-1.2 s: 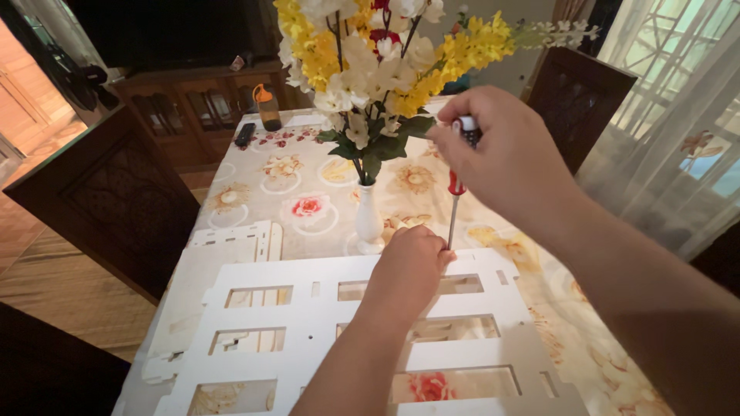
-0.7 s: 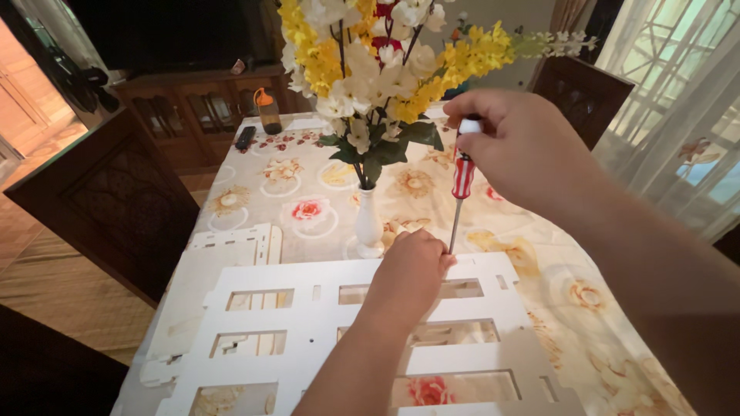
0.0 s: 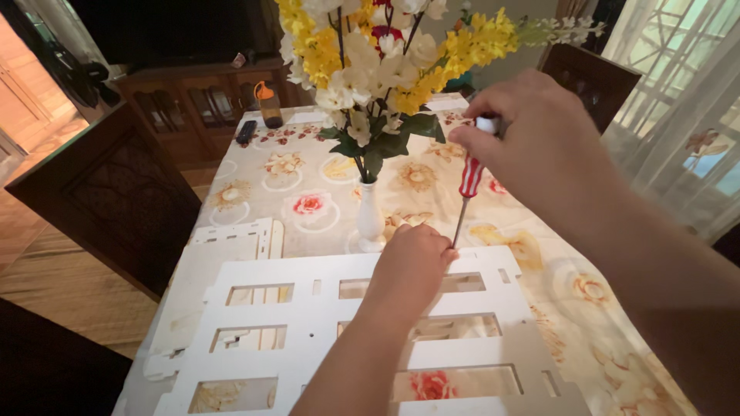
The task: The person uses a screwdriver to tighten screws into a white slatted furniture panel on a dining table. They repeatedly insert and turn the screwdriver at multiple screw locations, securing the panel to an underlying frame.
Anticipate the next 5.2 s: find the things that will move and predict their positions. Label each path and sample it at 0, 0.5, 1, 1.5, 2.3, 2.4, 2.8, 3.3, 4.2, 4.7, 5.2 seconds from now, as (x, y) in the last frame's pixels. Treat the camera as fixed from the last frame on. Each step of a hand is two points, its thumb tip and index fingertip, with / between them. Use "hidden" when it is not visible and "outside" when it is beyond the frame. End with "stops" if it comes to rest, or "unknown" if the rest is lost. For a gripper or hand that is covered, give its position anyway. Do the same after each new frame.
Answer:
screwdriver with stars-and-stripes handle: (469, 185) (479, 188) (476, 186) (480, 188) (481, 193) (479, 191) (484, 194) (477, 193) stops
right hand: (459, 135)/(475, 117) (502, 145)/(473, 138) (458, 136)/(489, 122) (478, 146)/(457, 117) (491, 162)/(472, 165) (467, 159)/(459, 160) (481, 148)/(513, 160) (478, 160)/(448, 147) (488, 160)/(480, 151) (475, 165)/(453, 142) (500, 171)/(457, 154)

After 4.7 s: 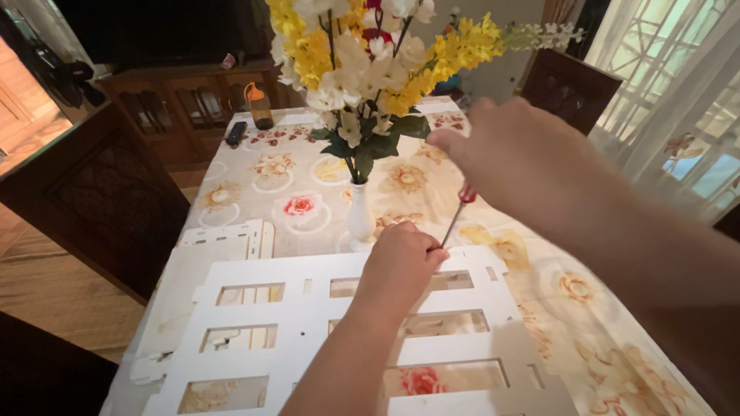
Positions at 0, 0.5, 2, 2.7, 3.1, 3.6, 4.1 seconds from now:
screwdriver with stars-and-stripes handle: (467, 192) (463, 191) (462, 200) (455, 202) (466, 189) (459, 188) (454, 195)
right hand: (461, 161)/(439, 139) (485, 166)/(443, 150) (448, 149)/(495, 138) (446, 179)/(408, 123) (459, 144)/(510, 161) (464, 154)/(463, 142) (428, 155)/(448, 114)

